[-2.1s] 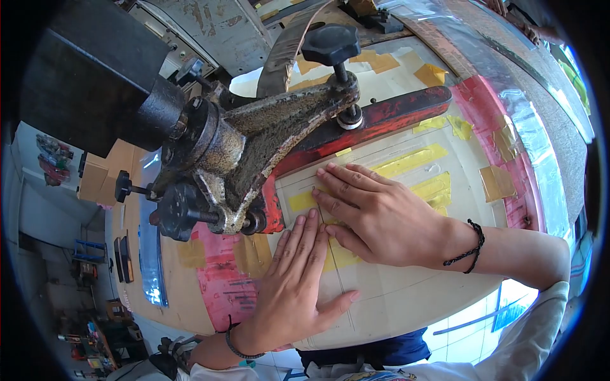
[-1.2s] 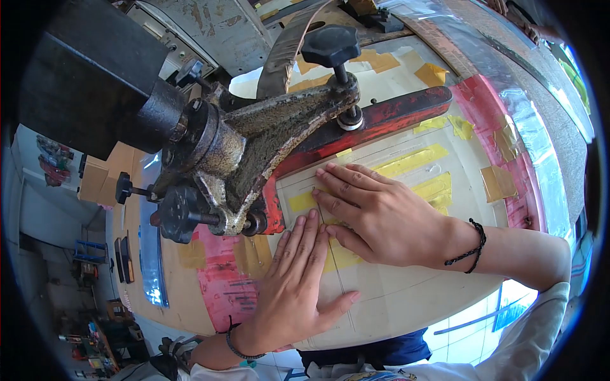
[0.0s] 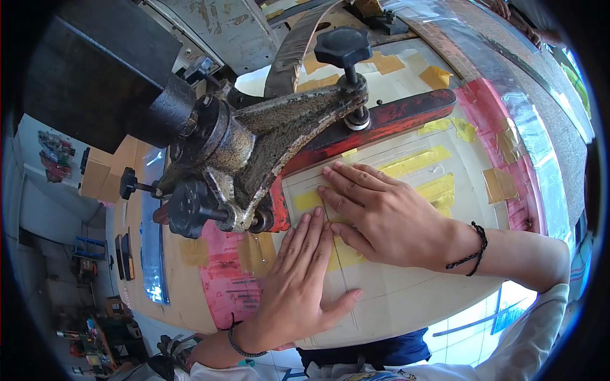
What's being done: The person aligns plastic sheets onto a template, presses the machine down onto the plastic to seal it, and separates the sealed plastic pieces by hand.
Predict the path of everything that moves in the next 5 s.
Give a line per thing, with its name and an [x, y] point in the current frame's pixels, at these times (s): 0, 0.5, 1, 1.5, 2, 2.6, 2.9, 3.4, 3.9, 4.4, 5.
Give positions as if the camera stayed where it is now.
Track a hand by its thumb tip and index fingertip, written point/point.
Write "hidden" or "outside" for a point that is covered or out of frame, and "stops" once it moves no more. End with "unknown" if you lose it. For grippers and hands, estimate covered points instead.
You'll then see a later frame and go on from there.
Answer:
right hand: [337, 226]/[331, 187] [337, 228]/[330, 187] [339, 227]/[331, 188] [340, 236]/[331, 205] outside/[428, 377] [374, 304]/[387, 280] unknown

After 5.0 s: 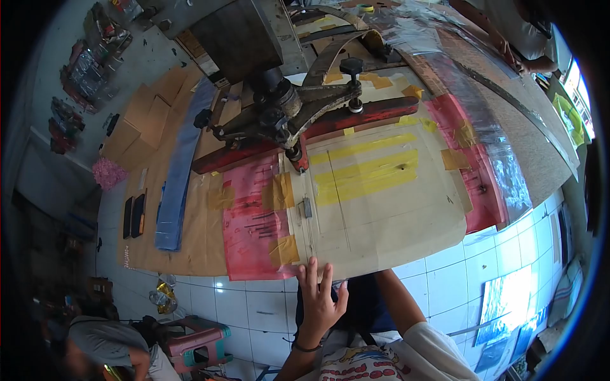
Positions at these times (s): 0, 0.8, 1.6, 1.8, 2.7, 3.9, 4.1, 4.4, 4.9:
clear plastic sleeve: [370, 183] [370, 183] [370, 183] [370, 183] [370, 183] [370, 183] [370, 183] [370, 186] [356, 239]

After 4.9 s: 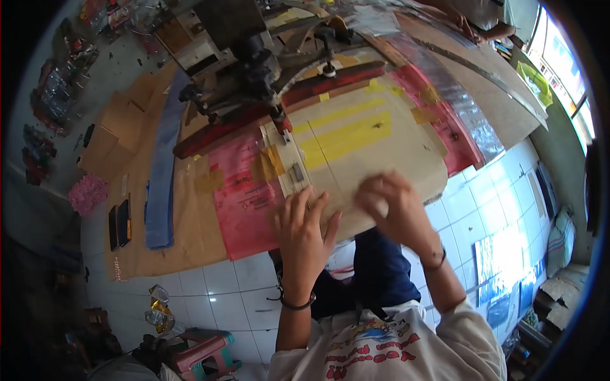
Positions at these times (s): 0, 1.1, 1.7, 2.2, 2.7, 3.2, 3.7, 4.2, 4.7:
clear plastic sleeve: [348, 195] [323, 214] [329, 217] [331, 214] [321, 225] [319, 222] [319, 224] [329, 213] [340, 246]
left hand: [337, 214]/[324, 197] [286, 218]/[299, 212] [292, 219]/[317, 222] [262, 233]/[313, 203] [240, 258]/[287, 186] [289, 231]/[293, 207] [283, 230]/[295, 217] [293, 225]/[303, 217] [264, 167]/[287, 169]
right hand: [360, 212]/[357, 196] [342, 204]/[327, 201] [357, 193]/[340, 200] [362, 186]/[337, 194] [334, 217]/[326, 205] [335, 213]/[324, 201] [340, 215]/[327, 205] [354, 192]/[335, 200] [335, 259]/[327, 248]

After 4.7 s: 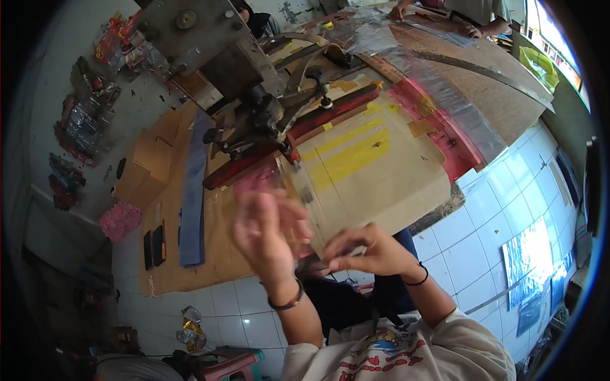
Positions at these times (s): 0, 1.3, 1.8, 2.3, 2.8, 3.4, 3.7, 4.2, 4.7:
clear plastic sleeve: [319, 250] [367, 292] [396, 270] stops
clear plastic sheet: hidden [559, 177] [440, 142] [427, 163] [419, 167] [421, 166] [412, 170] [417, 167] [415, 164]
left hand: [258, 194]/[277, 194] [350, 309]/[354, 306] [282, 241]/[261, 214] [280, 244]/[258, 216] [274, 240]/[250, 211] [270, 239]/[247, 213] [306, 224]/[281, 199] [310, 222]/[288, 193] [313, 222]/[289, 194]
right hand: [332, 265]/[326, 256] [562, 204]/[565, 192] [459, 146]/[451, 139] [435, 162]/[430, 153] [432, 164]/[427, 161] [427, 159]/[421, 156] [412, 164]/[417, 152] [416, 157]/[426, 138] [424, 151]/[429, 131]

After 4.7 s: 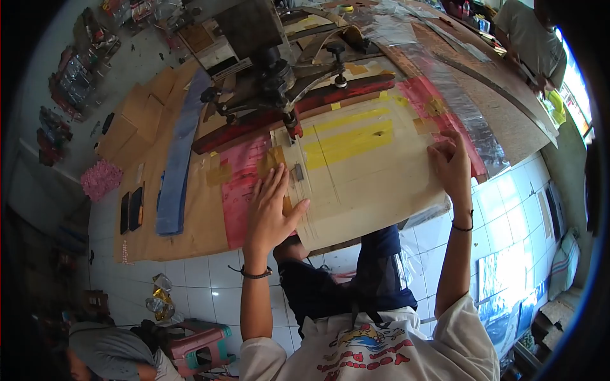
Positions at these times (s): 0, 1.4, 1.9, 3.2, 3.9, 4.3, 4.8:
clear plastic sleeve: [396, 269] [396, 269] [396, 269] [380, 274] [494, 170] [481, 60] [450, 96]
clear plastic sheet: [419, 162] [350, 162] [354, 166] [485, 238] [421, 257] [448, 256] [514, 192]
left hand: [306, 203]/[285, 170] [344, 190]/[330, 156] [351, 203]/[343, 175] [327, 280]/[319, 268] [529, 133]/[523, 128] [518, 28]/[510, 21] [466, 95]/[459, 83]
right hand: [432, 150]/[440, 132] [336, 150]/[332, 133] [339, 154]/[341, 136] [484, 242]/[485, 240] [419, 272]/[413, 269] [440, 272]/[438, 273] [517, 171]/[514, 171]

